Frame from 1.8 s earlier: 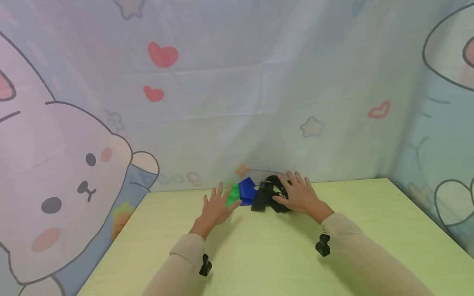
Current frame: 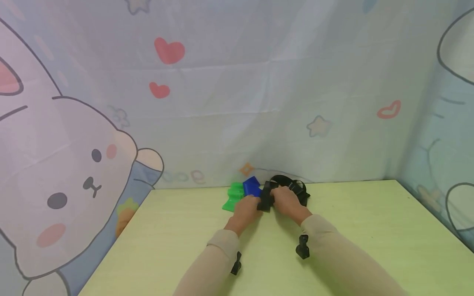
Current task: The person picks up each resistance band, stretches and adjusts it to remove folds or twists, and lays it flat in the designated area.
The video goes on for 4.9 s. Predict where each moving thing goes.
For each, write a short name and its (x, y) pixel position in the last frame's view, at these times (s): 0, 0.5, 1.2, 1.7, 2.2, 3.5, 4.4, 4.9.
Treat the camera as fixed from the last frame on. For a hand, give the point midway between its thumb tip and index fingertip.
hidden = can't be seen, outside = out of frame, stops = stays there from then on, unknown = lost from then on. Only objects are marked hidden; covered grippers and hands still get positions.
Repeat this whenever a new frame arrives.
black resistance band: (267, 197) (268, 196) (268, 193) (267, 193) (268, 195) (264, 181) (256, 180) (255, 185)
left hand: (256, 206) (259, 205) (256, 199) (257, 191) (258, 191) (255, 175) (244, 166) (241, 165)

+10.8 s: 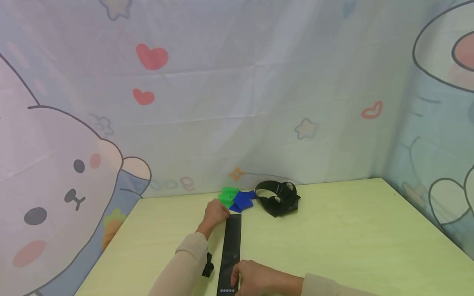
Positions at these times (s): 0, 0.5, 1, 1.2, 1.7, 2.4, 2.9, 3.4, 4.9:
left hand: (228, 211) (226, 212) (227, 207) (227, 205) (220, 203) (216, 204) (219, 205) (216, 209) (223, 192)
right hand: (232, 283) (233, 283) (231, 274) (231, 267) (233, 243) (233, 205) (232, 196) (229, 201) (230, 195)

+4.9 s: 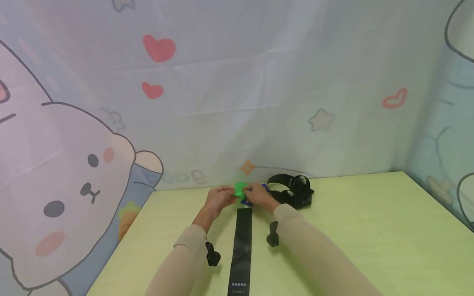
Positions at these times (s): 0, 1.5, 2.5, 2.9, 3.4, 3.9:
green resistance band: (241, 190) (247, 196) (257, 205) (259, 206) (262, 211) (260, 212)
left hand: (234, 187) (242, 205) (250, 227) (254, 232) (258, 240) (256, 240)
right hand: (241, 189) (243, 178) (256, 168) stops

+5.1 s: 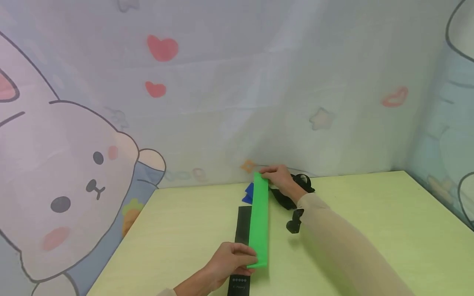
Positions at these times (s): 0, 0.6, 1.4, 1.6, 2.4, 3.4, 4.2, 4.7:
green resistance band: (259, 220) (258, 231) (261, 245) (260, 247) stops
left hand: (255, 250) (253, 260) (255, 275) (255, 279) (254, 285) stops
right hand: (258, 172) (256, 181) (257, 196) (256, 199) stops

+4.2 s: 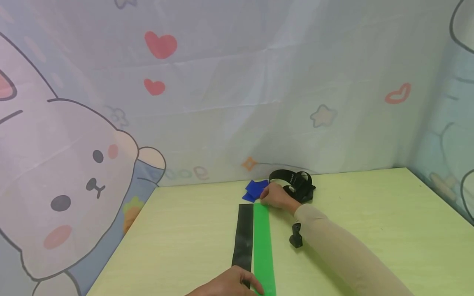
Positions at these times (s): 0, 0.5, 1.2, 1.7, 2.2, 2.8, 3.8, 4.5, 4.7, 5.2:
left hand: (257, 285) (256, 286) (257, 287) (256, 287) (256, 286) (256, 269) (243, 209) (239, 193) (240, 192) (245, 193)
right hand: (258, 198) (258, 199) (259, 198) (258, 198) (259, 197) (259, 190) (261, 176) (257, 175) (256, 175) (251, 184)

